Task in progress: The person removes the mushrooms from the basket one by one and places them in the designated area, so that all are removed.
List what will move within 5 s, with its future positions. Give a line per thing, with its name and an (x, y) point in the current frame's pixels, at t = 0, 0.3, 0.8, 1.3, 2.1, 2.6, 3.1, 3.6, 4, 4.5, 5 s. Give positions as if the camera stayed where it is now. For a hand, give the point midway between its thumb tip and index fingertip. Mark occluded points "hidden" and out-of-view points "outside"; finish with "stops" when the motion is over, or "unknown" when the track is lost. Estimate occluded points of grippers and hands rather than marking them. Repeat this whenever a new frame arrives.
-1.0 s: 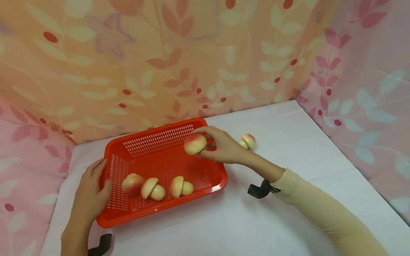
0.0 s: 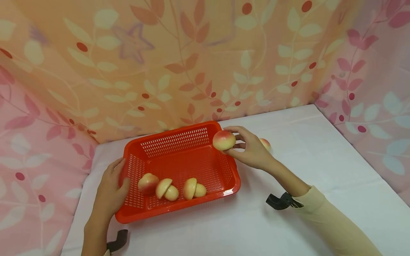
toy mushroom with red-tinged cap: (224, 141) (227, 141) (231, 142) (237, 142) (246, 144) (252, 146) (256, 147) (260, 150) (265, 153) (272, 154) (275, 156)
right hand: (224, 140) (226, 141) (231, 142) (236, 143) (246, 146) (252, 146) (256, 148) (260, 151) (265, 153) (272, 155) (275, 156)

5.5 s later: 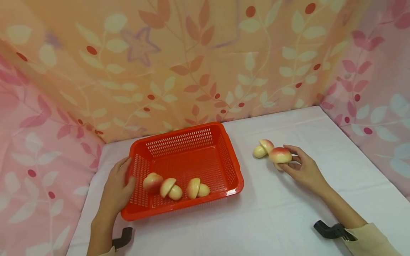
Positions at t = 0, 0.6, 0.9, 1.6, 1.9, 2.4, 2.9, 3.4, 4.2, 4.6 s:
toy mushroom with red-tinged cap: (281, 156) (283, 156) (285, 155) (285, 156) (285, 155) (285, 155) (286, 155) stops
right hand: (282, 157) (286, 157) (287, 156) (287, 155) (286, 154) (288, 153) (289, 153) (291, 154) (294, 154) (294, 154)

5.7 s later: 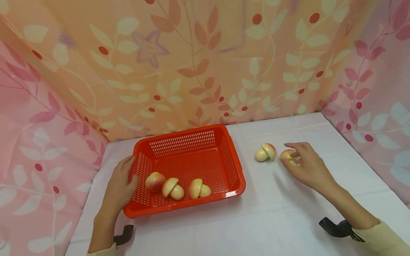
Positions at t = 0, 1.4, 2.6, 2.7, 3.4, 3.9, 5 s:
right hand: (283, 153) (238, 151) (206, 171) (205, 172) (195, 183) (194, 188) (190, 188)

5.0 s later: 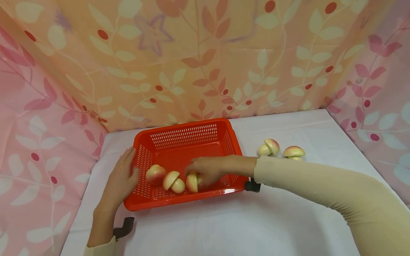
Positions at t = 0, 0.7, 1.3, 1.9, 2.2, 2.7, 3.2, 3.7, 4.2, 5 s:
toy mushroom with red-tinged cap: (194, 182) (194, 179) (201, 173) (209, 170) (210, 170) (209, 165) (212, 164) (217, 160) (224, 158) (239, 156)
right hand: (191, 184) (191, 180) (197, 174) (206, 171) (207, 170) (209, 165) (211, 165) (216, 160) (223, 159) (239, 157)

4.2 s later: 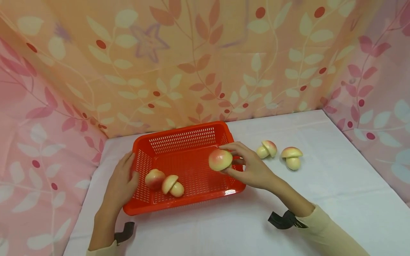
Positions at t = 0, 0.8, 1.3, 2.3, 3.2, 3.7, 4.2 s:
toy mushroom with red-tinged cap: (220, 160) (235, 158) (240, 157) (249, 158) (255, 159) (261, 160) (265, 161)
right hand: (219, 161) (236, 159) (241, 158) (249, 159) (256, 159) (262, 160) (266, 161)

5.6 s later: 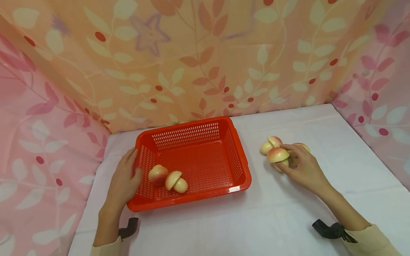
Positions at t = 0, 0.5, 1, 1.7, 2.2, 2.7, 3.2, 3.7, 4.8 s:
toy mushroom with red-tinged cap: (279, 157) (279, 160) (281, 161) (281, 162) (281, 162) (280, 163) (274, 168) (274, 168) hidden
right hand: (279, 157) (281, 160) (282, 161) (282, 161) (282, 161) (283, 162) (284, 161) (275, 158) (239, 150)

